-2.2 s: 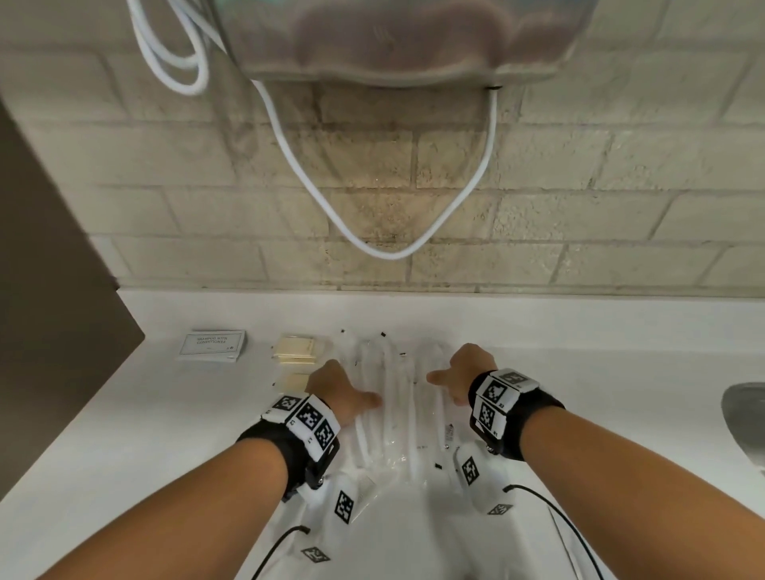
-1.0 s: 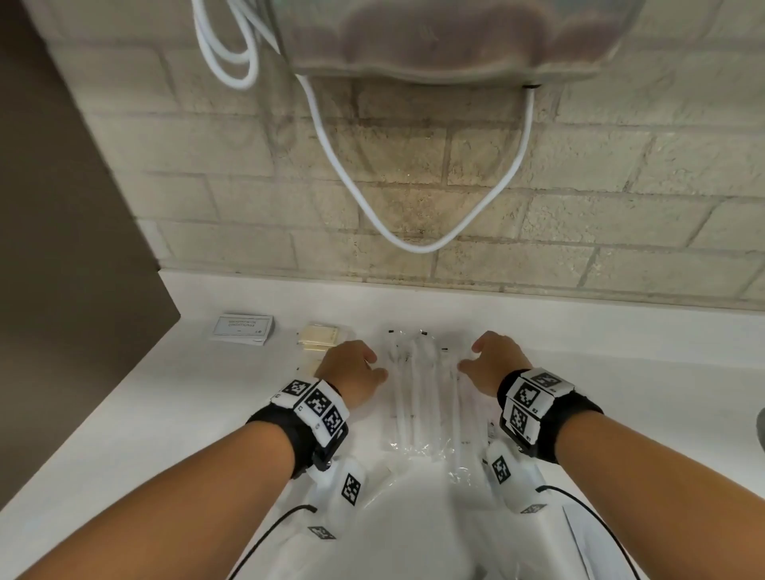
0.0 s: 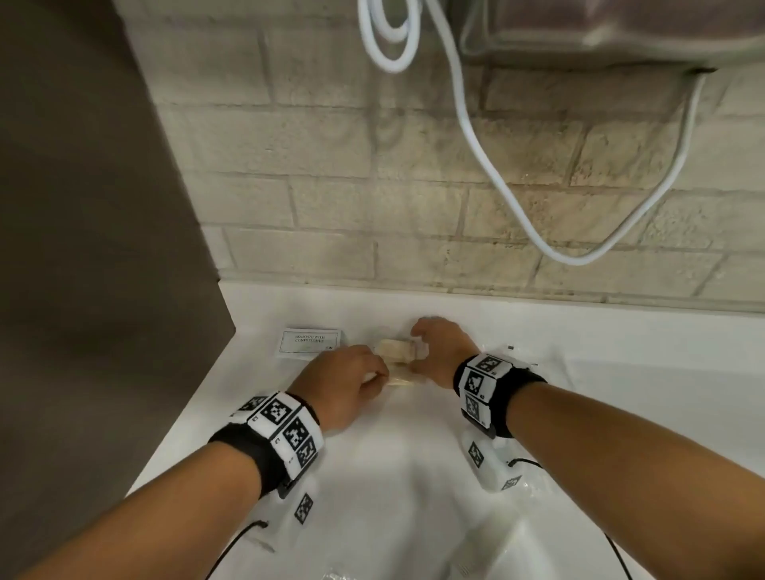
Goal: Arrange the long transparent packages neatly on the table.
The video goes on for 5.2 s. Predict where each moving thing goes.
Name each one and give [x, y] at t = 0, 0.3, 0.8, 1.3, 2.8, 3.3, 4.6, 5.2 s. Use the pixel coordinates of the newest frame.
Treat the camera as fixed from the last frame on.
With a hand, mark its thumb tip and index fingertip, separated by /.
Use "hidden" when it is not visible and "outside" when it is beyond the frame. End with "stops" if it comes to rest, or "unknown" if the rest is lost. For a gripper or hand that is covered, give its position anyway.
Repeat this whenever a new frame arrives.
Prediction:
bunch of long transparent packages: hidden hidden hidden hidden hidden [532, 422] [515, 408] [550, 429]
single yellow packet: [400, 374] [397, 356] [398, 360] [399, 358] [400, 360] hidden hidden hidden
left hand: [386, 375]/[391, 375] [383, 331]/[385, 332] [386, 374]/[376, 336] [389, 362]/[382, 330] [388, 373]/[366, 341] [526, 433]/[515, 393] [477, 427]/[455, 404] [558, 435]/[539, 387]
right hand: [406, 367]/[411, 334] [428, 363]/[434, 335] [413, 366]/[418, 345] [413, 368]/[422, 334] [420, 369]/[442, 348] [544, 443]/[527, 404] [510, 445]/[484, 399] [591, 460]/[567, 418]

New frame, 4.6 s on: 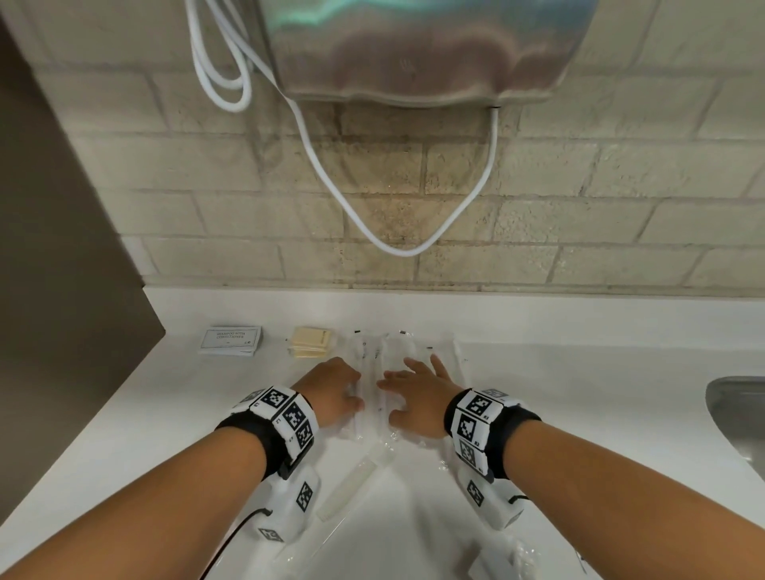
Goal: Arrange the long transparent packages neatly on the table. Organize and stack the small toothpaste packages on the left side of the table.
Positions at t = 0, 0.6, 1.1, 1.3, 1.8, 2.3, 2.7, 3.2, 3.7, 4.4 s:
bunch of long transparent packages: [400, 383] [420, 395] [423, 387] [421, 388] [424, 390] [421, 387] [419, 383] [411, 389] stops
white toothpaste sachet: hidden [492, 578] [492, 578] [492, 578] [492, 578] [492, 578] [492, 578] [492, 578] [435, 568] [367, 572]
left hand: [365, 399]/[354, 383] [421, 399]/[417, 362] [426, 420]/[420, 375] [427, 421]/[420, 376] [437, 413]/[432, 371] [452, 428]/[446, 386] [461, 435]/[459, 404] outside outside outside
right hand: [387, 411]/[375, 377] [447, 417]/[439, 386] [449, 419]/[437, 378] [448, 416]/[437, 376] [461, 401]/[452, 367] [465, 413]/[454, 378] [491, 416]/[486, 410] [560, 549]/[584, 577] outside/[533, 540] outside

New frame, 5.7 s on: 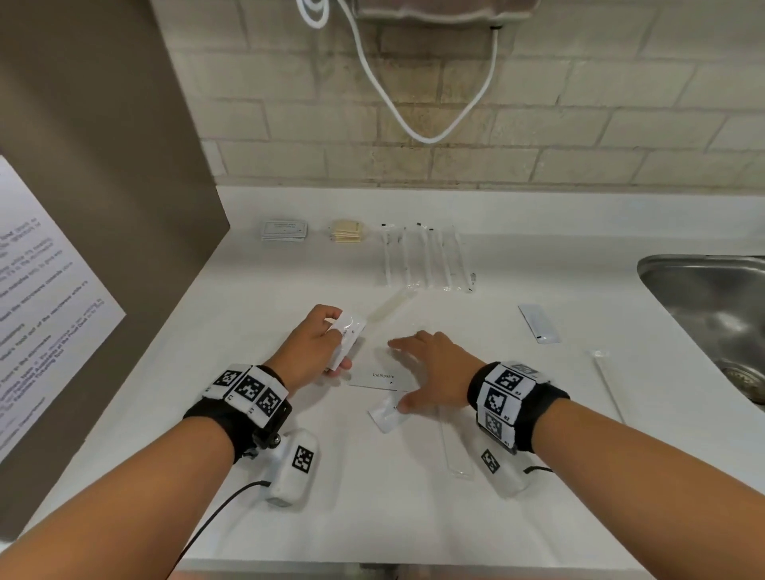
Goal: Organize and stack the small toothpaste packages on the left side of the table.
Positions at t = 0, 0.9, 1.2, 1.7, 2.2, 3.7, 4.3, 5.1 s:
white toothpaste sachet: [345, 338] [347, 348] [341, 355] [373, 367] [423, 352] [407, 329] [396, 328] [395, 353]
white toothpaste sachet: [375, 378] [391, 388] [384, 386] [398, 352] [451, 330] hidden hidden hidden
white toothpaste sachet: [387, 414] [402, 401] [385, 398] [391, 378] [422, 358] hidden hidden hidden
white toothpaste sachet: [538, 323] [538, 323] [538, 323] [538, 323] [538, 323] [473, 337] [454, 313] [420, 338]
left hand: [336, 330]/[346, 318] [333, 344]/[347, 333] [329, 352]/[344, 337] [385, 332]/[403, 350] [447, 335]/[466, 321] [407, 318]/[426, 319] [392, 320]/[410, 319] [410, 350]/[405, 341]
right hand: [399, 405]/[389, 342] [408, 409]/[400, 381] [397, 408]/[392, 379] [402, 382]/[417, 331] [451, 352]/[458, 308] [485, 362]/[484, 334] [483, 313]/[468, 319] [423, 355]/[407, 318]

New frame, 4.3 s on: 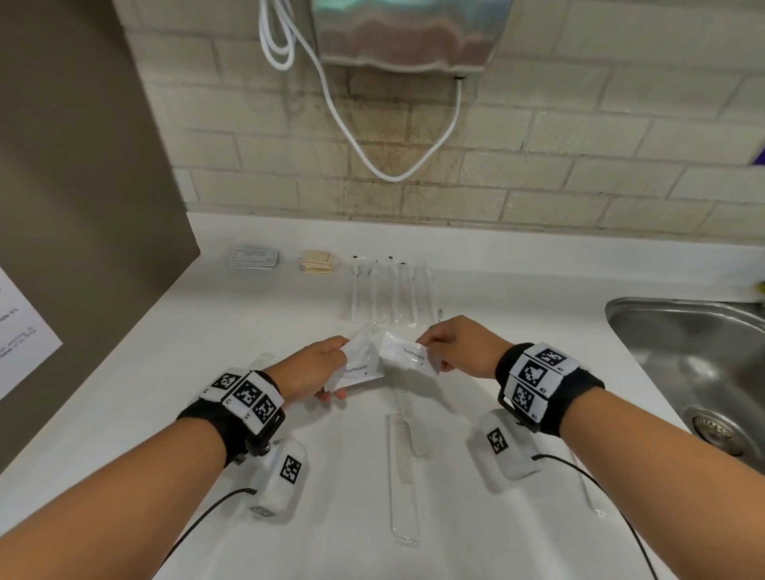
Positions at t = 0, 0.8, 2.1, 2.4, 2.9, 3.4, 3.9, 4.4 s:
white toothpaste sachet: [356, 365] [352, 393] [305, 410] [301, 407] [302, 409] [316, 419] [315, 417] [318, 412]
white toothpaste sachet: [406, 354] [368, 380] [306, 474] [306, 474] [303, 429] hidden hidden hidden
left hand: [343, 359]/[363, 359] [358, 393]/[355, 382] [302, 421]/[308, 404] [282, 408]/[307, 386] [282, 402]/[307, 381] [296, 430]/[316, 403] [300, 431]/[303, 410] [301, 421]/[300, 415]
right hand: [437, 355]/[420, 361] [372, 398]/[359, 357] [326, 417]/[339, 423] [319, 440]/[330, 410] [323, 441]/[329, 409] [329, 427]/[328, 408] [327, 420]/[328, 406] [330, 420]/[332, 410]

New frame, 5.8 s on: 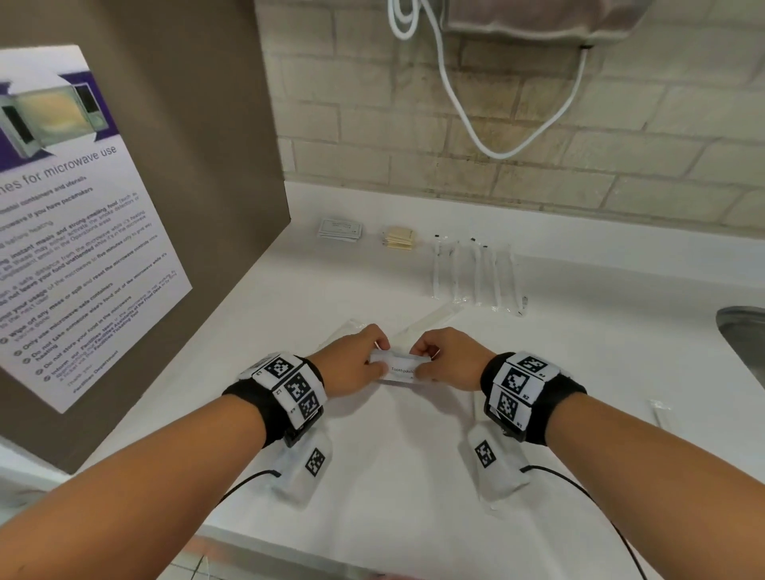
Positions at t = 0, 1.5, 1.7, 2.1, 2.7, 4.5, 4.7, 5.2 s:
white toothpaste sachet: [400, 366] [365, 265] [364, 265] [366, 264] [366, 264] [359, 261] stops
left hand: [386, 363]/[385, 348] [354, 269]/[366, 248] [354, 265]/[366, 254] [355, 267]/[362, 257] [354, 267]/[363, 253] [319, 232]/[322, 237] stops
right hand: [417, 373]/[411, 363] [376, 262]/[375, 264] [369, 260]/[375, 254] [370, 274]/[372, 259] [372, 271]/[372, 257] [352, 230]/[352, 226] [356, 240]/[354, 229] [357, 232]/[356, 231]

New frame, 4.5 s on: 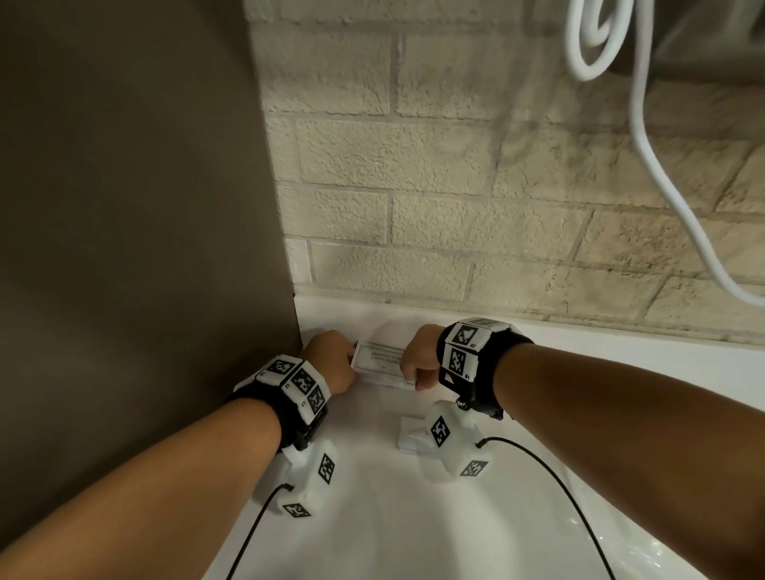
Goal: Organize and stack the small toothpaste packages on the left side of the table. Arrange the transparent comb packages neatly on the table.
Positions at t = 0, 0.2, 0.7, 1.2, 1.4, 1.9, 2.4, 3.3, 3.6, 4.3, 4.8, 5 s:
comb in transparent wrapper: outside outside outside outside outside outside outside outside outside outside outside [764, 505]
left hand: [349, 370]/[353, 375] [348, 370]/[350, 376] [351, 372]/[352, 373] [356, 382]/[340, 339] [385, 460]/[368, 420] outside outside outside outside outside outside outside
right hand: [406, 373]/[409, 374] [415, 393]/[421, 390] [416, 379]/[419, 384] [417, 379]/[436, 375] [467, 473]/[476, 447] outside outside outside outside outside outside outside

